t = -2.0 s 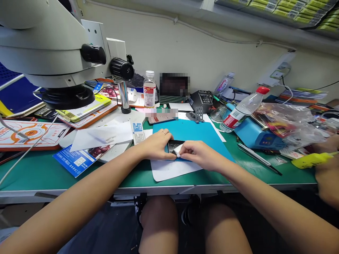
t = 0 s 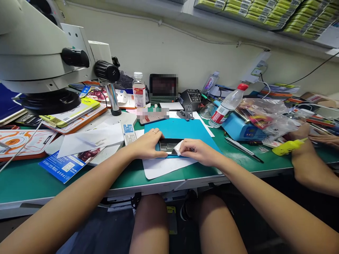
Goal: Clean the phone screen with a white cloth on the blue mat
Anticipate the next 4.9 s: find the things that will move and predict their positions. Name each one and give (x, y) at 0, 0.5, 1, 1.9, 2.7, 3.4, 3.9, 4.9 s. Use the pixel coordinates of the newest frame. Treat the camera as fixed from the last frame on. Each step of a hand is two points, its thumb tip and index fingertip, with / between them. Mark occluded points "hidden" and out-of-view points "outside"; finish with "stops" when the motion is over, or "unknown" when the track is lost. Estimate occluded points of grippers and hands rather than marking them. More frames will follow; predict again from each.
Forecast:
white cleaning cloth: (178, 147) (189, 137) (195, 142) (178, 141) (168, 139) (166, 142) (168, 137) (187, 143)
left hand: (169, 153)/(164, 141) (169, 153)/(164, 142) (169, 153)/(164, 142) (169, 154)/(165, 141) (161, 124)/(161, 132) (160, 129)/(160, 129) (159, 127)/(159, 122) (173, 153)/(170, 138)
right hand: (181, 153)/(183, 156) (190, 140)/(192, 144) (193, 141)/(194, 145) (166, 166)/(169, 145) (146, 160)/(158, 137) (156, 164)/(163, 140) (155, 155)/(161, 135) (183, 159)/(187, 143)

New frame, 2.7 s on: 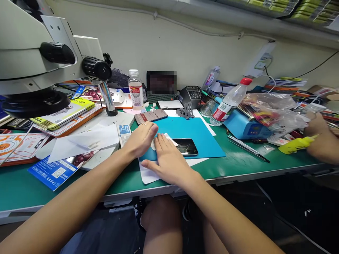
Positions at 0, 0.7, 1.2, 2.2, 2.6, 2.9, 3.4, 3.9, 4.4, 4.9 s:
white cleaning cloth: (165, 140) (164, 144) (166, 138) (187, 143) (188, 142) (194, 149) (190, 144) (196, 146) (181, 145) (174, 145)
left hand: (157, 124)/(159, 133) (157, 130)/(157, 130) (156, 128)/(156, 122) (171, 155)/(168, 139) (171, 159)/(169, 140) (171, 158)/(169, 140) (172, 160)/(169, 140) (172, 161)/(170, 138) stops
right hand: (142, 163)/(156, 138) (152, 168)/(161, 141) (151, 158)/(158, 135) (183, 161)/(187, 144) (185, 155)/(188, 142) (189, 157)/(190, 145) (188, 152)/(190, 142) (190, 154)/(192, 145) (168, 158)/(174, 141) (171, 156)/(173, 145)

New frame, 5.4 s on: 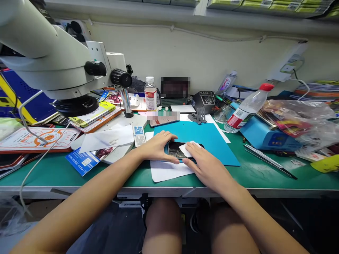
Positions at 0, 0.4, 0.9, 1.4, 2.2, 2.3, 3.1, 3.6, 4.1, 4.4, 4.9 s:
white cleaning cloth: (186, 149) (181, 149) (173, 148) (175, 145) (194, 144) (192, 142) (196, 154) (184, 153) (178, 151) (174, 141) (175, 139)
left hand: (180, 159)/(179, 141) (170, 134)/(175, 136) (166, 131)/(172, 135) (169, 132)/(173, 137) (175, 138)/(174, 139) (174, 138)/(174, 139) (174, 135)/(175, 138) (168, 127)/(171, 127) (166, 123)/(171, 127) (164, 123)/(170, 132) (164, 124)/(170, 131)
right hand: (183, 160)/(183, 147) (175, 164)/(177, 148) (161, 163)/(170, 146) (149, 166)/(166, 141) (181, 161)/(193, 141) (181, 158)/(192, 140) (176, 172)/(188, 149) (155, 177)/(170, 149) (155, 174)/(169, 146) (156, 154)/(169, 137) (153, 155)/(166, 136)

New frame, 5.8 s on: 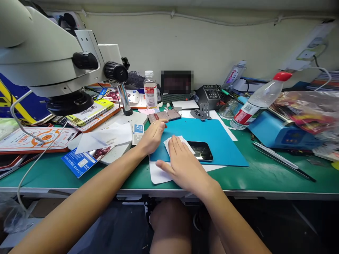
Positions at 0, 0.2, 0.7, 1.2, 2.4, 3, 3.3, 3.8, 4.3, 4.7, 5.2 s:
white cleaning cloth: (177, 144) (182, 150) (204, 158) (208, 160) (181, 141) (178, 140) (177, 142) (174, 145) (178, 147) (180, 152) (181, 151)
left hand: (163, 121)/(169, 122) (164, 121)/(170, 123) (166, 122)/(171, 127) (167, 123)/(172, 128) (166, 123)/(171, 128) (165, 122)/(171, 129) (167, 124)/(173, 132) (165, 122)/(172, 128) stops
right hand: (155, 165)/(169, 142) (161, 171)/(173, 145) (186, 178)/(195, 152) (191, 177)/(200, 151) (150, 154)/(169, 134) (152, 157)/(170, 136) unknown

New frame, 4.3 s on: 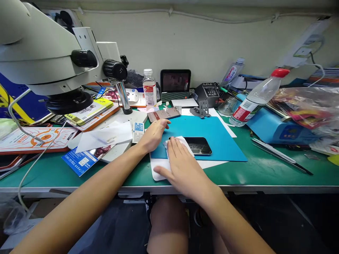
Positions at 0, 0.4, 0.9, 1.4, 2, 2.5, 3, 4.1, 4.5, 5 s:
white cleaning cloth: (177, 145) (180, 150) (181, 148) (180, 147) (176, 144) (207, 155) (210, 153) (185, 140) stops
left hand: (164, 119)/(171, 125) (164, 119)/(171, 125) (163, 118)/(172, 126) (164, 118)/(172, 127) (163, 120)/(171, 128) (171, 127)/(174, 131) (174, 130)/(174, 134) (169, 126)/(172, 133) stops
right hand: (153, 167)/(167, 142) (154, 171)/(169, 144) (156, 168)/(170, 144) (157, 167)/(169, 144) (153, 164)/(166, 142) (191, 177)/(197, 152) (192, 169)/(200, 147) (170, 159)/(179, 141) (178, 151)/(182, 141) (181, 148)/(183, 140)

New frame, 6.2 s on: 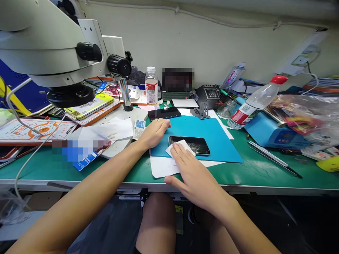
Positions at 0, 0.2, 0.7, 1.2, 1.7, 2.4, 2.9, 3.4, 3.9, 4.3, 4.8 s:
white cleaning cloth: (179, 148) (180, 143) (183, 143) (200, 150) (185, 140) (177, 144) hidden hidden hidden hidden hidden
left hand: (169, 120)/(171, 129) (168, 119)/(171, 129) (168, 120)/(171, 129) (171, 123)/(173, 132) (170, 122)/(172, 132) (171, 121)/(172, 132) (149, 108)/(157, 113) (154, 109)/(161, 115) (154, 111)/(161, 111) stops
right hand: (163, 176)/(169, 147) (163, 164)/(169, 142) (166, 164)/(174, 141) (186, 171)/(192, 146) (161, 158)/(176, 136) (157, 163)/(166, 139) (155, 137)/(167, 122) (157, 137)/(165, 121) (158, 138)/(161, 124) (162, 138)/(162, 124) (163, 138)/(163, 124)

